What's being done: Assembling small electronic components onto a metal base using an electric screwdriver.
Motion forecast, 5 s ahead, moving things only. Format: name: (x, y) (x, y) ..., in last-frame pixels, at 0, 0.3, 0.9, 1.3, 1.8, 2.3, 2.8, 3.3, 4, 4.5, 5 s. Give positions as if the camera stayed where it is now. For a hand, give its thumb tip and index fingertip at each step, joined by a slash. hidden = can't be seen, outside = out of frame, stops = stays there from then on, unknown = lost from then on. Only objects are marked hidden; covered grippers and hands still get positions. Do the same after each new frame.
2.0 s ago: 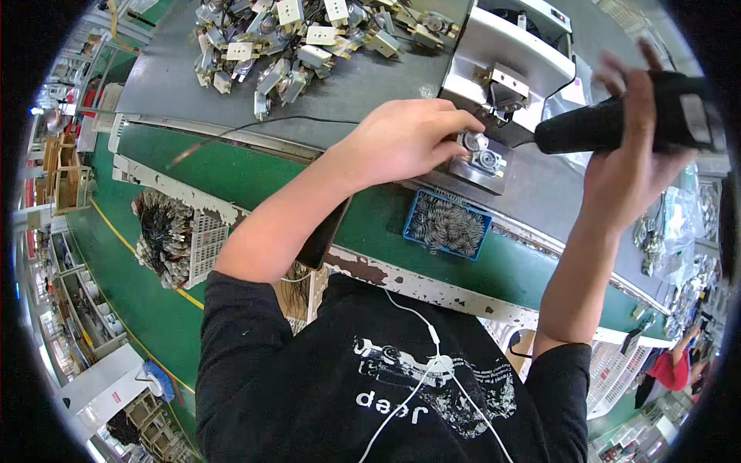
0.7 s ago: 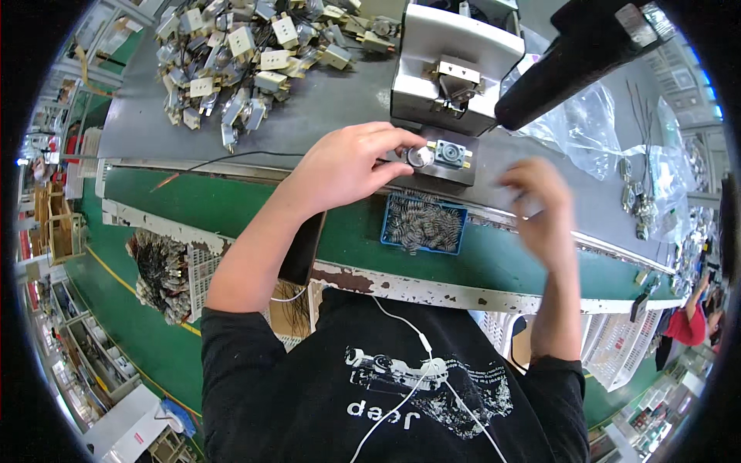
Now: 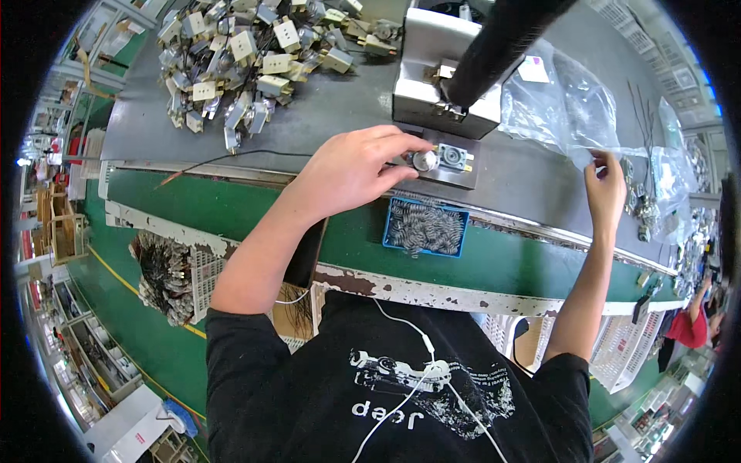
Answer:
round metal cap with thin wire: (425, 160) (428, 162) (426, 165) (439, 176) (426, 160) (429, 160) (431, 155) (428, 144) (428, 144) (428, 153) (450, 147)
left hand: (411, 176)/(425, 149) (416, 178)/(430, 150) (411, 180)/(425, 153) (421, 189)/(438, 161) (416, 174)/(428, 145) (422, 171)/(431, 145) (421, 166)/(426, 144) (419, 153)/(418, 132) (420, 156)/(427, 132) (416, 162)/(425, 139) (435, 156)/(448, 131)
right hand: (593, 165)/(595, 152) (505, 167)/(498, 148) (466, 161)/(459, 146) (456, 186)/(455, 148) (470, 172)/(470, 130) (461, 173)/(455, 136) (462, 172)/(455, 136) (462, 170)/(458, 132) (462, 171)/(458, 134) (462, 170)/(459, 134) (596, 59)/(625, 42)

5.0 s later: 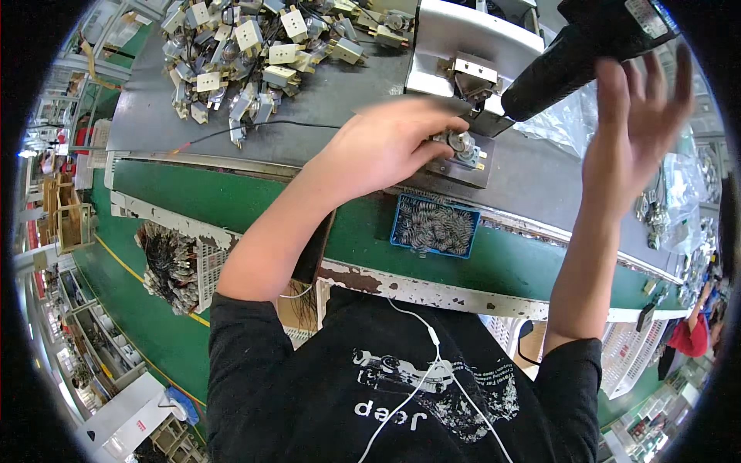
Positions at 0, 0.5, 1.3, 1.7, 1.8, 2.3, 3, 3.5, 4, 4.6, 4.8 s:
black electric screwdriver: (582, 56) (611, 90) (567, 111) (563, 109) (558, 106) (554, 100) (554, 91) (546, 99) (540, 77) (539, 80) (534, 81)
round metal cap with thin wire: (461, 145) (468, 152) (470, 154) (472, 154) (471, 153) (473, 154) (473, 153) (473, 153) (468, 154) stops
left hand: (444, 153)/(458, 128) (459, 164)/(469, 142) (461, 164)/(465, 143) (463, 164)/(458, 148) (464, 165)/(454, 149) (464, 164)/(455, 151) (464, 163)/(456, 148) (464, 160)/(458, 149) (461, 164)/(456, 147) stops

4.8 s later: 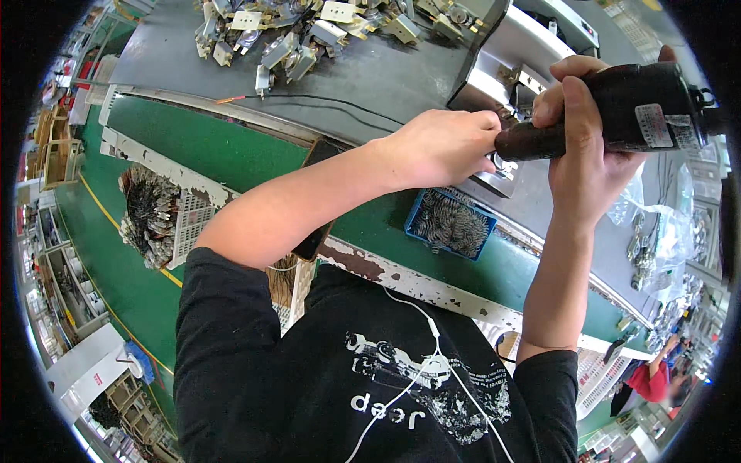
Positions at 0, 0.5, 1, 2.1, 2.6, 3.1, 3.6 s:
black electric screwdriver: (602, 118) (654, 138) (647, 110) (645, 146) (633, 152) (630, 154) (623, 152)
right hand: (567, 82)/(642, 46) (707, 135)/(684, 90) unknown

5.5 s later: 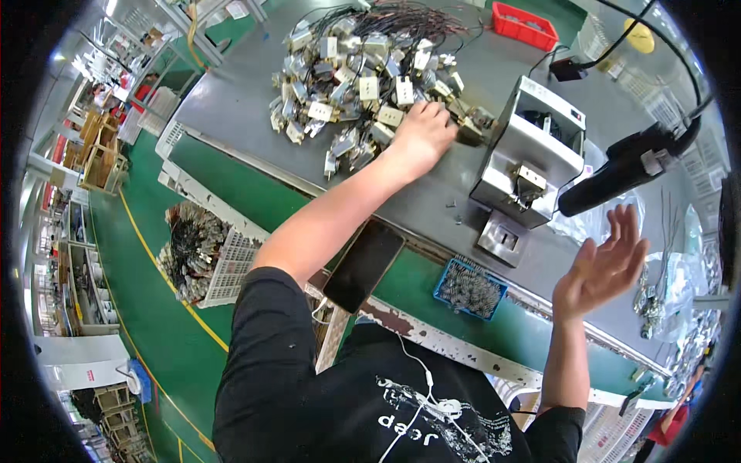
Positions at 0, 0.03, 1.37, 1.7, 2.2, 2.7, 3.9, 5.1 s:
black electric screwdriver: (619, 174) (619, 174) (619, 174) (619, 174) (619, 174) (622, 213) (597, 214) (611, 229)
left hand: (439, 142)/(450, 134) (438, 143)/(449, 134) (454, 220)/(458, 213) (463, 229)/(467, 224) (496, 249)/(509, 236) (501, 249)/(510, 238) (500, 248)/(508, 237) (515, 244)/(519, 233)
right hand: (593, 241)/(647, 237) (590, 243)/(643, 237) (516, 257)/(520, 233) (510, 250)/(508, 227) (583, 237)/(601, 220) (635, 190)/(642, 150) (577, 189)/(629, 158) (632, 209)/(612, 170)

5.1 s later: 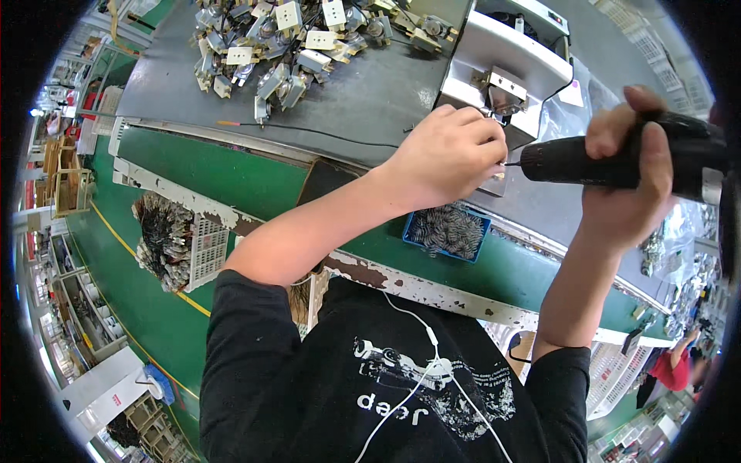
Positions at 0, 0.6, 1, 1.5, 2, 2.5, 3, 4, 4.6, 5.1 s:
black electric screwdriver: (625, 160) (636, 175) (590, 122) (568, 97) (573, 101) (576, 113) (585, 132) (608, 90) stops
round metal cap with thin wire: (492, 166) (485, 162) (483, 162) (482, 163) (483, 164) (485, 166) (484, 167) (471, 235) (460, 201) (448, 181)
small metal base with brass terminals: (497, 172) (497, 172) (497, 172) (497, 172) (497, 172) (497, 172) (497, 172) (478, 163) (487, 164) (487, 164)
left hand: (495, 173)/(498, 159) (478, 171)/(486, 151) (474, 177)/(480, 155) (476, 177)/(475, 155) (477, 177)/(474, 156) (478, 178)/(480, 153) (478, 177)/(479, 156) (451, 243)/(475, 226) (441, 210)/(465, 186) (429, 197)/(453, 168)
right hand: (655, 137)/(621, 81) (664, 138)/(665, 91) (561, 88)/(620, 53) (529, 106)/(577, 7) (528, 94)/(579, 4) (524, 77)/(612, 79) (535, 98)/(576, 64) (490, 178)/(493, 163) (514, 190)/(517, 175) (461, 239)/(458, 229)

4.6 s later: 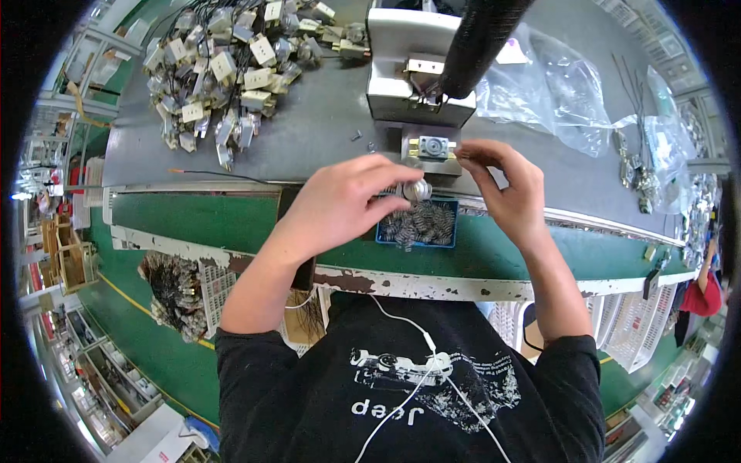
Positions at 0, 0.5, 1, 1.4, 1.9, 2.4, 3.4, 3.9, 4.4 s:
round metal cap with thin wire: (417, 191) (401, 175) (391, 175) (404, 174) (404, 170) (404, 170) (405, 172) (409, 170) (422, 155)
left hand: (401, 204)/(417, 175) (387, 194)/(401, 162) (378, 194)/(393, 161) (386, 192)/(401, 158) (387, 187)/(402, 156) (388, 188)/(402, 155) (391, 187)/(400, 161) (395, 184)/(405, 158) (411, 171)/(418, 145)
right hand: (469, 165)/(466, 150) (431, 227)/(423, 218) (488, 189)/(477, 173) (586, 136)/(594, 134) (583, 137)/(590, 136) (579, 135)/(587, 137) (456, 153)/(455, 140) (459, 150)/(456, 139) (682, 110)/(664, 42)

